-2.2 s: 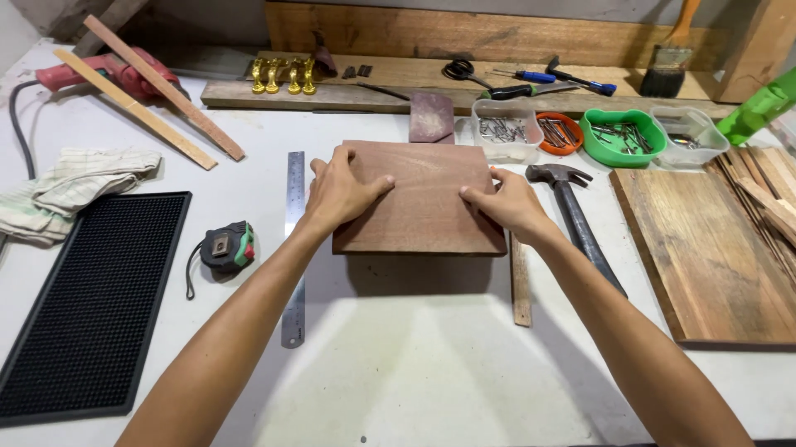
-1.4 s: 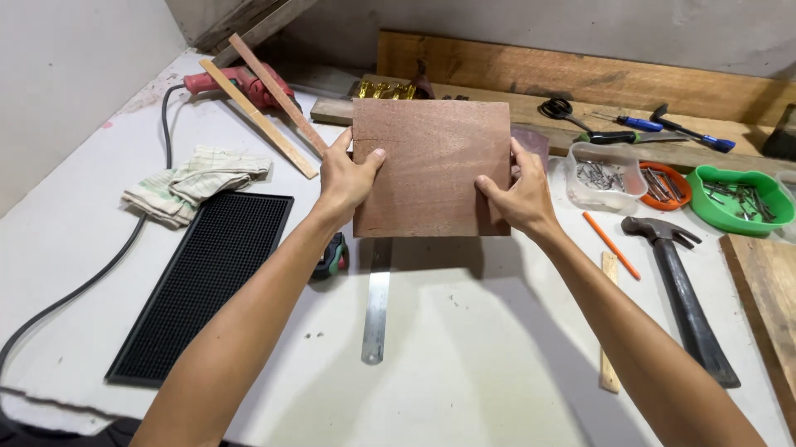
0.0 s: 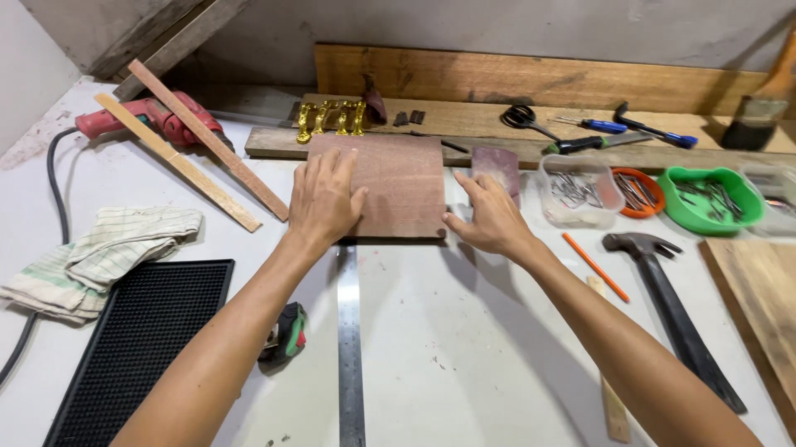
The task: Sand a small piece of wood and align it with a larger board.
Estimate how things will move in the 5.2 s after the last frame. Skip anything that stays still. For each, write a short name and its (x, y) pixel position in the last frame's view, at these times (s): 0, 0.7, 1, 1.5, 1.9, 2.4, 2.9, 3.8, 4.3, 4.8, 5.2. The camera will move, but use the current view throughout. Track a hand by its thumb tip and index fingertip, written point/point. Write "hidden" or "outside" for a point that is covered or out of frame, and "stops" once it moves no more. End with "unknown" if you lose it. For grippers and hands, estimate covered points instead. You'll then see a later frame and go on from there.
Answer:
large brown wood-grain board: (761, 317) (761, 317) (761, 317) (777, 347) (781, 350) outside (622, 290) (486, 337) (485, 313) stops
left hand: (364, 191)/(351, 151) (729, 330)/(743, 284) outside/(787, 291) (784, 328)/(721, 315) (794, 326)/(750, 301) outside/(770, 279) (629, 266)/(572, 231) (459, 311)/(423, 302) (430, 304)/(395, 291) (340, 193)/(311, 175) (346, 170)/(313, 145)
right hand: (446, 219)/(460, 175) outside outside outside outside outside (734, 267)/(739, 261) (544, 304)/(565, 322) (510, 276)/(537, 263) (427, 188)/(436, 141) (411, 174)/(431, 145)

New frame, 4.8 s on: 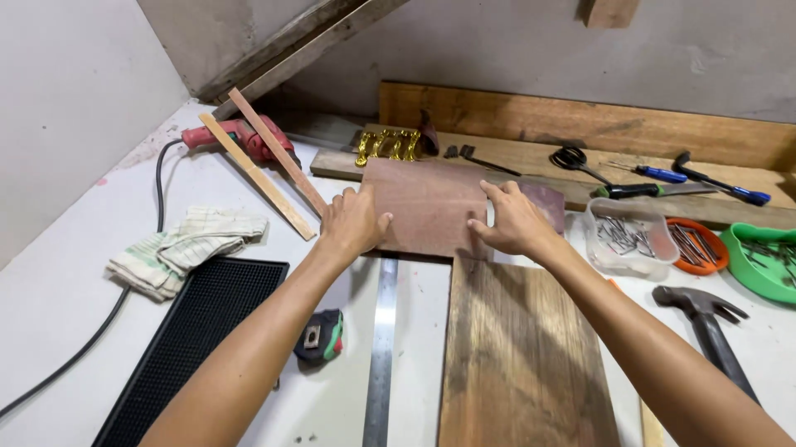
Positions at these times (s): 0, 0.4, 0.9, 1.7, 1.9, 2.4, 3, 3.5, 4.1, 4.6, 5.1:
reddish-brown square wooden board: (425, 207) (429, 208) (426, 178) outside outside outside outside outside stops
large brown wood-grain board: (525, 360) (525, 360) (525, 360) (525, 360) (525, 360) (525, 360) (525, 360) (525, 360) (525, 360) (525, 360) (517, 392)
left hand: (389, 219)/(366, 200) (398, 199)/(371, 174) (386, 181)/(348, 143) (788, 289)/(736, 241) outside outside outside outside (623, 381)/(626, 328) (539, 389)/(519, 318) (531, 385)/(508, 321)
right hand: (473, 225)/(487, 181) (459, 209)/(483, 184) (467, 178)/(508, 133) outside outside outside outside outside (677, 411)/(682, 348) (544, 401)/(569, 332) (537, 399)/(558, 339)

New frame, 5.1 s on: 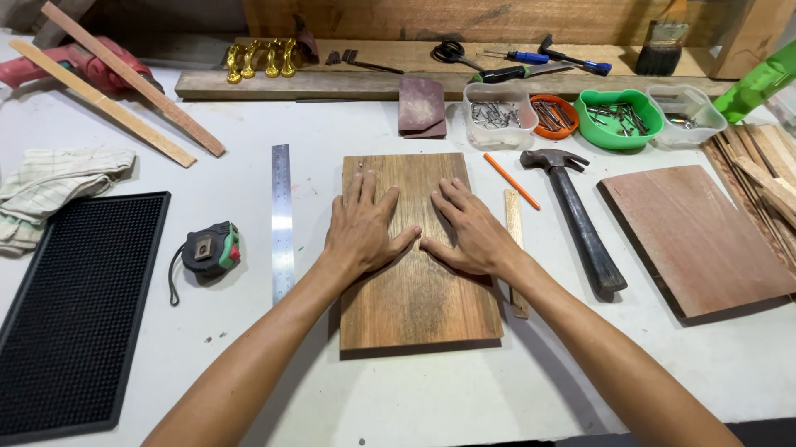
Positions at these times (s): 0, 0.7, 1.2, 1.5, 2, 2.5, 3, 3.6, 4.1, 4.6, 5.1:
large brown wood-grain board: (414, 250) (417, 230) (416, 212) stops
short pale wood strip: (516, 246) (516, 246) (516, 246) (516, 246) (516, 246) (513, 245) (456, 214) (420, 224) (420, 229) (423, 225) (415, 233)
left hand: (418, 233)/(394, 187) (413, 343)/(411, 235) (417, 315)/(410, 217) (427, 273)/(409, 220) (494, 239)/(485, 215) (513, 242)/(493, 231) (466, 210)/(454, 193) (426, 223)/(411, 203) (425, 242)/(411, 217) (429, 239)/(410, 217) (423, 227)/(409, 190)
right hand: (424, 243)/(437, 193) (452, 335)/(421, 239) (451, 307)/(419, 219) (452, 307)/(427, 222) (535, 209)/(512, 193) (537, 208)/(520, 194) (474, 197)/(465, 175) (429, 234)/(431, 189) (424, 249)/(425, 190) (426, 248)/(420, 191) (439, 225)/(435, 171)

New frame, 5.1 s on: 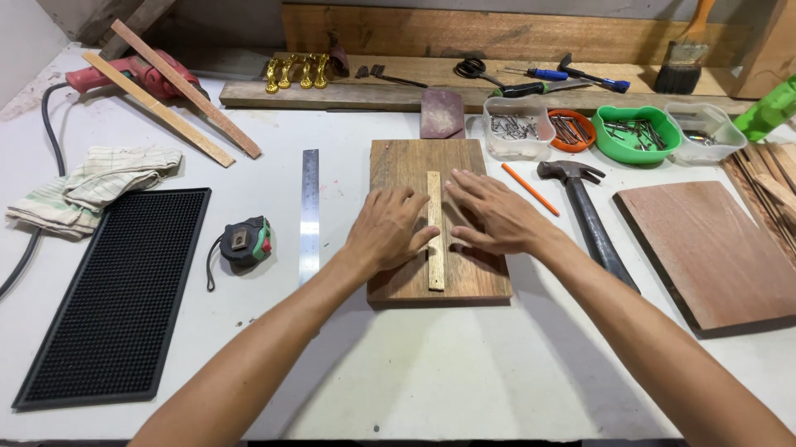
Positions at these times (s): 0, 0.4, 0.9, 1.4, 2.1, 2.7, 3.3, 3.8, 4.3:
folded maroon sandpaper sheet: (442, 113) (442, 113) (441, 104) (455, 93) (412, 202) (411, 204) (405, 185) (407, 176) (415, 199)
left hand: (438, 232)/(425, 198) (424, 151)/(420, 119) (431, 103)/(419, 71) (437, 100)/(440, 101) (431, 202)/(418, 175) (434, 210)/(401, 167) (430, 189)/(396, 167) (436, 183)/(401, 162) (409, 194)/(424, 175)
right hand: (453, 232)/(451, 181) (469, 153)/(465, 107) (453, 118)/(448, 76) (468, 99)/(463, 52) (441, 210)/(414, 181) (430, 237)/(438, 173) (430, 245)/(439, 173) stops

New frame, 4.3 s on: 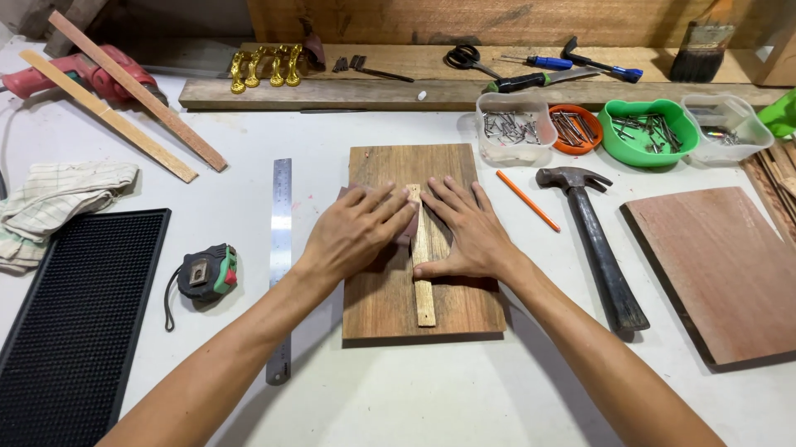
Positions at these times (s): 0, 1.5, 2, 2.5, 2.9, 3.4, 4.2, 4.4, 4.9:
folded maroon sandpaper sheet: (400, 226) (410, 226) (416, 229) (418, 226) (419, 209) (412, 197) (392, 198) (393, 213) (391, 199)
left hand: (392, 223)/(410, 201) (394, 231)/(411, 209) (399, 239)/(410, 215) (405, 243)/(408, 222) (406, 218)/(412, 198) (404, 196)/(413, 190) (417, 200)/(398, 173) (416, 218)/(402, 185) (416, 203)/(400, 174)

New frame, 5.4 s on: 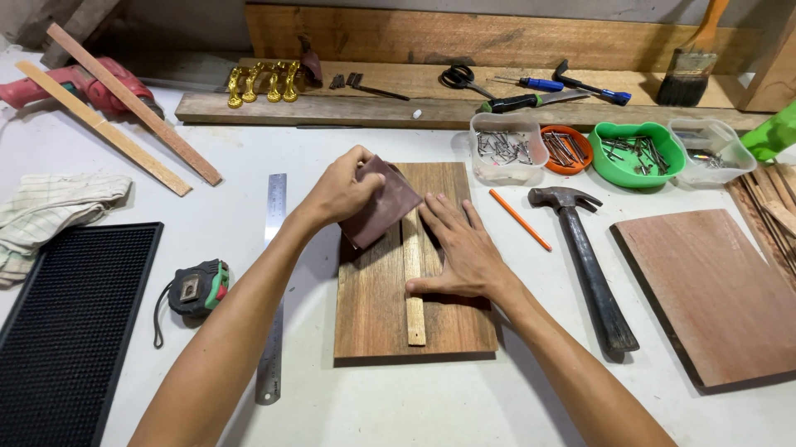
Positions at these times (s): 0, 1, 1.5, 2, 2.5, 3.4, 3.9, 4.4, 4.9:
folded maroon sandpaper sheet: (381, 204) (352, 239) (318, 242) (345, 236) (302, 229) (206, 208) stops
left hand: (378, 178)/(376, 173) (356, 294)/(333, 249) (245, 240)/(269, 220) (352, 293)/(329, 225) (269, 263)/(269, 235) (177, 233)/(166, 218) (193, 227)/(185, 215) (261, 253)/(252, 228) (287, 189)/(281, 162)
right hand: (407, 294)/(427, 203) (355, 274)/(345, 250) (354, 246)/(345, 217) (365, 206)/(347, 204) (313, 226)/(316, 182) (210, 221)/(217, 170) (245, 230)/(246, 195) (333, 249)/(323, 197) (334, 146)/(320, 98)

